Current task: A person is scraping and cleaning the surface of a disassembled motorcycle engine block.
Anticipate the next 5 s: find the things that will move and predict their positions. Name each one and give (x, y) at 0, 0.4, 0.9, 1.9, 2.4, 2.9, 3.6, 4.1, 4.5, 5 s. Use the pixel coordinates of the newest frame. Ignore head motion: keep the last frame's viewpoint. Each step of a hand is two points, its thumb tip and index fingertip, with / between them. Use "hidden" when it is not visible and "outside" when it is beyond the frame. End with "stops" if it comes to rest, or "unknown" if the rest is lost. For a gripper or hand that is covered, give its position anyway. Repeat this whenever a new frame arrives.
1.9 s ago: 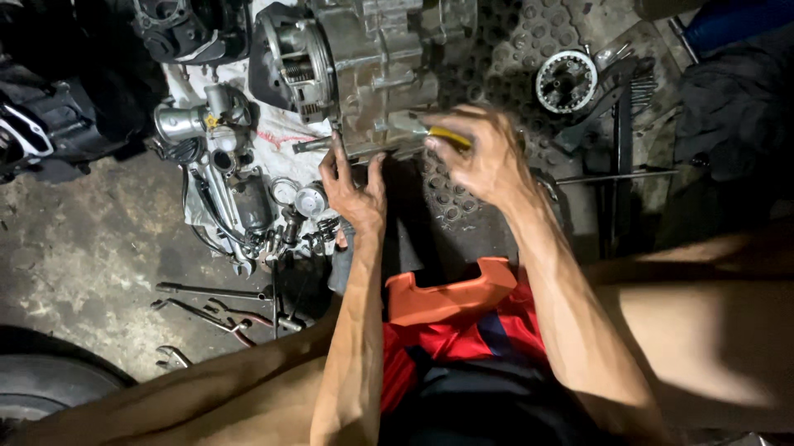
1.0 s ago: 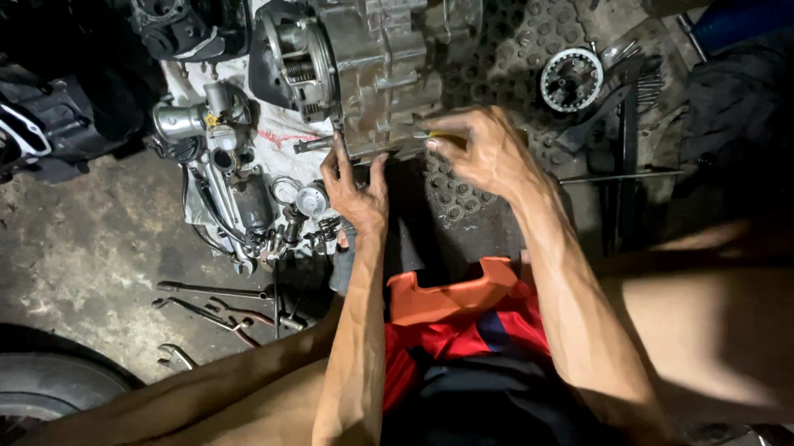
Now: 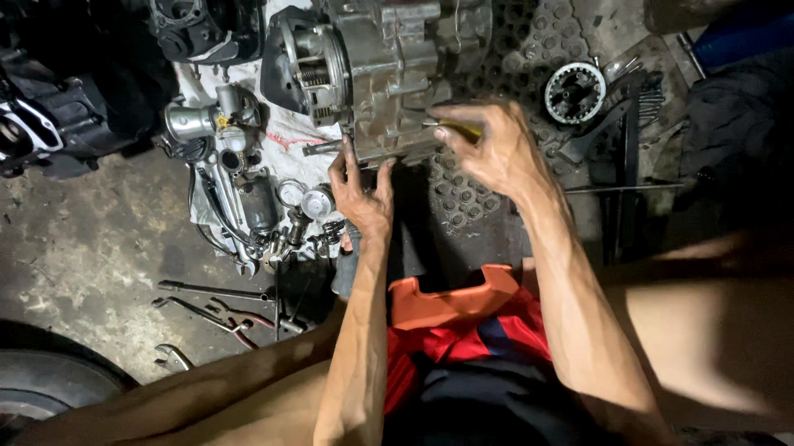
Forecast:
yellow utility knife: (447, 125) (446, 132) (509, 109) (493, 184) stops
dark metal socket wrench: hidden hidden hidden (549, 131) (406, 205) (382, 193) (392, 173) (428, 168) (411, 162) (398, 158)
left hand: (393, 161)/(346, 139) (395, 161)/(347, 139) (386, 141)/(332, 133) (335, 156)/(349, 162) (321, 157)/(346, 168) (310, 162)/(343, 161) (309, 161)/(342, 152) (301, 153)/(338, 149) (300, 150)/(336, 148) (298, 154)/(337, 155)
right hand: (441, 131)/(432, 120) (440, 136)/(430, 123) (521, 96)/(513, 99) (540, 131)/(565, 134) (403, 199)/(394, 191) (371, 193)/(372, 189) (380, 178)/(385, 170) (409, 174)/(406, 158) (390, 173)/(409, 164) (384, 181)/(400, 169)

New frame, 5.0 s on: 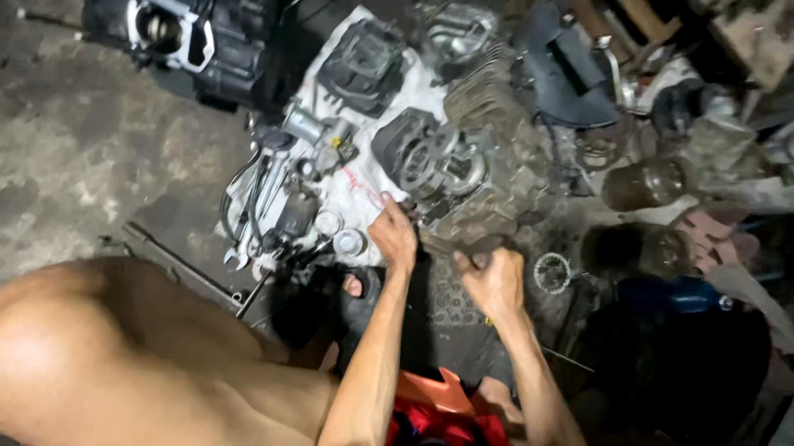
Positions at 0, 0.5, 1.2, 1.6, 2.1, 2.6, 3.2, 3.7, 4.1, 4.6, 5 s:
dark metal socket wrench: (476, 248) (518, 279) (503, 269) (450, 270) (469, 293) (473, 281) (522, 262) (518, 280) stops
left hand: (383, 200)/(403, 218) (384, 197)/(403, 216) (389, 198)/(403, 216) (393, 198)/(410, 216) (394, 198)/(417, 212) (398, 196)/(409, 208) (410, 209)/(407, 209) (422, 212)/(417, 212) (438, 210)/(430, 206) (430, 204)/(425, 207) (435, 208)/(432, 208)
right hand: (457, 257)/(471, 256) (507, 271)/(509, 269) (492, 277)/(494, 267) (438, 278)/(441, 261) (456, 290)/(461, 272) (460, 292)/(470, 268) (509, 254)/(507, 260) (508, 245)/(482, 258) (505, 240)/(477, 259) (494, 247)/(475, 262) (490, 250)/(475, 261)

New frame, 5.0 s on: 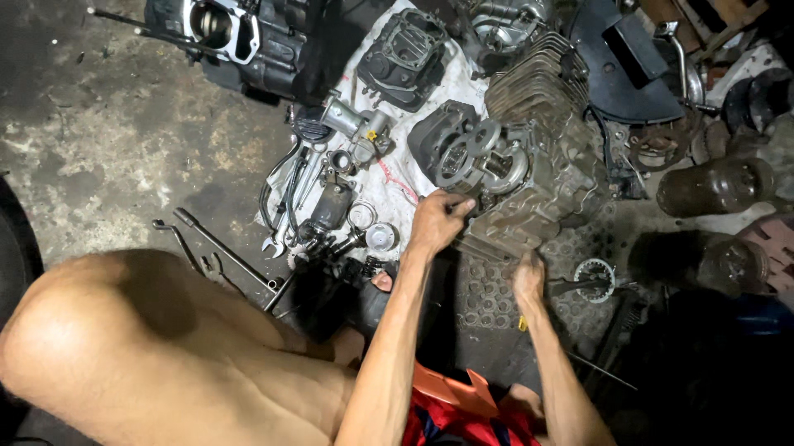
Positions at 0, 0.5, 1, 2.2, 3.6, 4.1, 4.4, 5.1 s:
left hand: (473, 203)/(469, 203) (473, 203)/(472, 200) (473, 196)/(470, 202) (461, 148)/(470, 138) (460, 216)/(450, 219) (464, 218)/(468, 212) (466, 218)/(467, 214) (465, 221)/(466, 220)
right hand: (527, 251)/(511, 260) (530, 253)/(513, 257) (535, 250)/(517, 262) (533, 250)/(517, 263) (521, 261)/(515, 277) (524, 259)/(520, 281) (530, 262)/(526, 280) (533, 263)/(531, 280)

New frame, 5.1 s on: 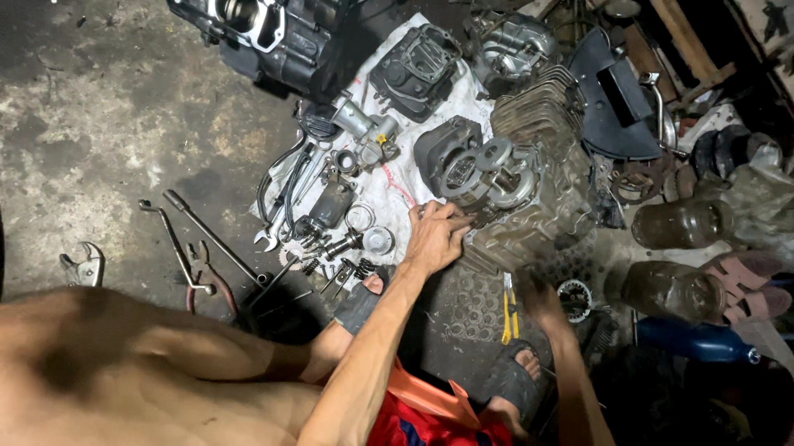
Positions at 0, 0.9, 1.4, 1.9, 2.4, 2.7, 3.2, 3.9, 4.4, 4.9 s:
dark metal socket wrench: hidden (544, 304) (546, 308) (535, 299) (532, 301) (530, 307) (537, 307) (535, 283) hidden hidden
left hand: (469, 230)/(470, 229) (503, 241)/(473, 226) (503, 244)/(472, 231) (502, 238)/(473, 227) (530, 244)/(486, 226) (529, 244)/(484, 233) (536, 244)/(486, 232) (535, 241)/(489, 232) (538, 242)/(493, 231) (534, 247)/(485, 220)
right hand: (525, 278)/(521, 295) (529, 271)/(516, 276) (526, 278)/(523, 284) (507, 261)/(503, 265) (499, 262)/(490, 271) (506, 276)/(500, 282) (508, 273)/(502, 276) (548, 252)/(515, 273) (521, 268)/(515, 289) (530, 263)/(524, 286)

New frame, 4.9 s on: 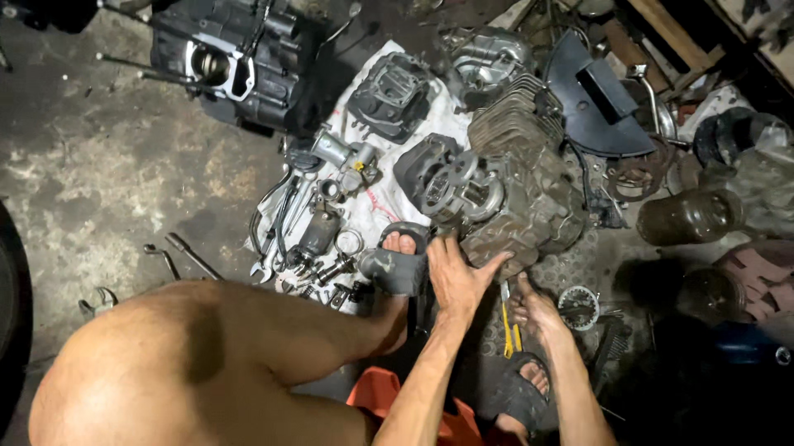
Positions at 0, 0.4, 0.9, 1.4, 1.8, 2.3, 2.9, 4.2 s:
left hand: (509, 257)/(458, 233) (504, 259)/(463, 241) (500, 260)/(458, 240) (506, 258)/(456, 240) (503, 272)/(449, 244) (503, 263)/(455, 235) stops
right hand: (520, 272)/(517, 296) (526, 276)/(523, 300) (525, 280)/(524, 300) (526, 275)/(520, 296) (522, 277)/(519, 293) (520, 270)/(515, 285) (587, 237)/(520, 269) (589, 236)/(526, 279)

